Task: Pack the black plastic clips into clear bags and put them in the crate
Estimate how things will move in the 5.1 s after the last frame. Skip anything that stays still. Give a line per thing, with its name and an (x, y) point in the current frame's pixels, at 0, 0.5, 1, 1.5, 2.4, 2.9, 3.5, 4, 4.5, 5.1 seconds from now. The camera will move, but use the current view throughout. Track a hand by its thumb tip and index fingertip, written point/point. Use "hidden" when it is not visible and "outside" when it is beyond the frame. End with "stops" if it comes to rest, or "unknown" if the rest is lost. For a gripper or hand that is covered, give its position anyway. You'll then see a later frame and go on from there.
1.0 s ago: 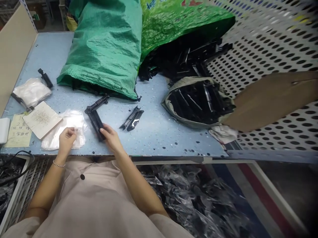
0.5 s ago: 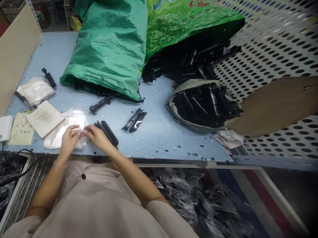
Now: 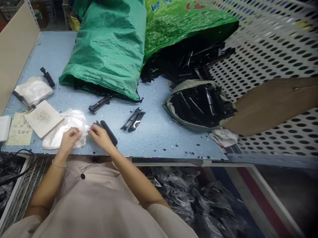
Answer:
black plastic clip: (108, 132) (108, 132) (108, 132) (121, 146) (143, 135) hidden hidden hidden hidden hidden
black plastic clip: (133, 120) (133, 120) (133, 120) (133, 120) (133, 120) (133, 120) (114, 116) (97, 124) (97, 126) (176, 149)
clear plastic bag: (83, 130) (87, 129) (91, 126) (98, 130) (141, 132) hidden hidden hidden hidden hidden
clear plastic bag: hidden hidden hidden hidden hidden hidden (76, 127) (79, 127) (94, 126) (171, 144)
left hand: (83, 133)/(78, 137) (80, 130)/(76, 130) (82, 133)/(88, 133) (93, 132)/(97, 127) (113, 157)/(125, 150) (80, 131)/(77, 128) (78, 131)/(77, 131) (71, 132)/(75, 124) (92, 149)/(99, 141) (134, 158)/(153, 155)
right hand: (88, 131)/(90, 133) (93, 130)/(95, 134) (101, 126)/(96, 127) (127, 155)/(123, 156) (150, 144)/(150, 148) (245, 176)/(252, 185) (111, 127)/(107, 127) (98, 135)/(97, 138) (98, 139)/(100, 129) (168, 162)/(172, 161)

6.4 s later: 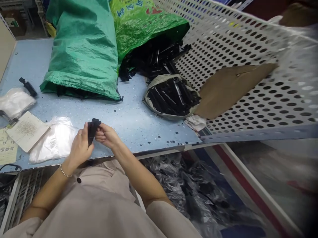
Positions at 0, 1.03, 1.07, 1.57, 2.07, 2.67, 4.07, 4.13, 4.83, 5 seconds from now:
black plastic clip: (92, 132) (90, 132) (84, 137) (79, 135) (91, 135) (92, 139) stops
black plastic clip: hidden hidden hidden hidden hidden hidden (72, 128) (72, 128) (62, 130) (67, 131)
left hand: (90, 140)/(85, 122) (84, 131)/(88, 106) (91, 144)/(97, 114) (84, 123)/(85, 121) (93, 126)/(91, 121) (92, 126)/(92, 118) (84, 134)/(76, 117) (84, 134)/(75, 116) (78, 128)/(71, 115) (76, 127)/(74, 121)
right hand: (97, 121)/(99, 130) (87, 126)/(91, 133) (89, 122)/(93, 129) (93, 122)/(92, 128) (93, 106)/(90, 105) (96, 101)/(92, 102) (83, 119)/(88, 123) (86, 114)/(88, 123) (79, 139)/(83, 140) (79, 144)/(84, 143)

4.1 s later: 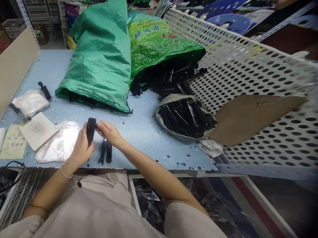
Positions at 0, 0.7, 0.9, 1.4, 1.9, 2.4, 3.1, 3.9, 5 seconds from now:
black plastic clip: (90, 134) (80, 134) (82, 136) (97, 151) stops
black plastic clip: hidden hidden hidden (87, 111) (86, 138) (81, 138) (107, 157) stops
black plastic clip: hidden hidden hidden hidden (87, 108) (87, 108) (81, 136) (83, 146) hidden
left hand: (91, 140)/(86, 122) (87, 134)/(82, 120) (84, 132)/(83, 126) (84, 128)/(81, 124) (91, 136)/(85, 124) (83, 134)/(83, 128) (83, 129)/(82, 124) (85, 138)/(82, 134) (93, 135)/(87, 125)
right hand: (97, 122)/(97, 130) (87, 145)/(90, 146) (86, 150)/(90, 150) (92, 113)/(92, 116) (92, 125)/(92, 127) (89, 142)/(91, 146) (89, 134)/(89, 132) (102, 120)/(100, 120) (92, 124)/(94, 129)

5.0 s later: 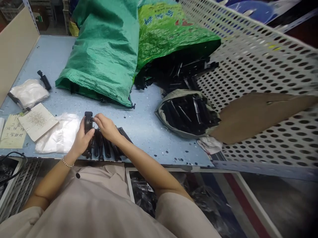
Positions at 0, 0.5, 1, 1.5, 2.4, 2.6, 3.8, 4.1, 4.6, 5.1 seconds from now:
black plastic clip: (88, 132) (80, 133) (82, 140) (83, 142) (103, 137) (102, 134) (99, 152) (96, 146) (98, 153) (92, 143)
left hand: (93, 128)/(88, 118) (81, 125)/(83, 123) (85, 137)/(85, 126) (85, 137)/(89, 129) (106, 147)/(100, 128) (97, 145)/(91, 129) (93, 150)/(98, 137) (87, 154)/(96, 133) (89, 156)/(97, 141) (89, 152)/(91, 131)
right hand: (93, 117)/(94, 122) (83, 153)/(89, 152) (86, 129)/(91, 132) (89, 134)/(94, 134) (110, 134)/(109, 140) (113, 130)/(114, 137) (110, 148)/(112, 162) (102, 150)/(109, 154) (108, 146)/(110, 161) (103, 140)/(100, 149)

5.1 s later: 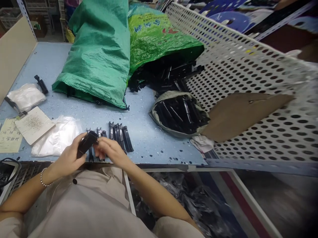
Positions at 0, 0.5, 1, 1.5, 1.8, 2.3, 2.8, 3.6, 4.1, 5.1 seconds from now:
black plastic clip: (87, 143) (85, 143) (87, 142) (84, 140) (82, 143) (81, 145) (96, 132) (83, 128) (84, 129) (177, 146)
clear plastic bag: hidden hidden hidden hidden hidden hidden hidden (67, 135) (69, 134) (179, 144)
left hand: (84, 153)/(86, 132) (85, 153)/(85, 134) (88, 149)/(82, 130) (87, 146)/(82, 129) (85, 145)/(82, 131) (87, 144)/(82, 134) (92, 130)/(91, 124) (72, 137)/(69, 140) (64, 140)/(67, 138) (98, 159)/(107, 149)
right hand: (97, 140)/(95, 150) (93, 144)/(97, 142) (95, 131)/(93, 144) (94, 130)/(91, 140) (90, 136)/(94, 137) (99, 141)/(99, 132) (98, 145)/(98, 135) (85, 135)/(81, 135) (88, 137)/(84, 136) (164, 156)/(162, 156)

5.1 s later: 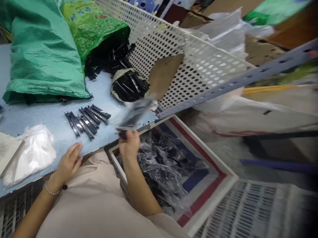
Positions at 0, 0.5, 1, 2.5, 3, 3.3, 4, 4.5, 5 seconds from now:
black plastic clip: (75, 124) (75, 124) (74, 126) (39, 145) (50, 155) (45, 161) (78, 140) (147, 129) hidden
clear plastic bag: hidden hidden (41, 147) (36, 153) (37, 152) (34, 152) (73, 130) (155, 122) hidden
left hand: (79, 158)/(81, 145) (48, 152)/(46, 148) (42, 150)/(43, 152) (27, 164)/(33, 160) (24, 163)/(29, 156) (33, 166)/(33, 153) (71, 152)/(72, 144) (64, 153)/(64, 145) (42, 152)/(43, 154)
right hand: (127, 130)/(127, 130) (165, 128)/(161, 131) (78, 130)/(81, 127) (43, 151)/(46, 149) (54, 162)/(58, 161) (50, 162)/(53, 161) (82, 145)/(80, 143) (141, 131)/(145, 135) (124, 125)/(125, 125)

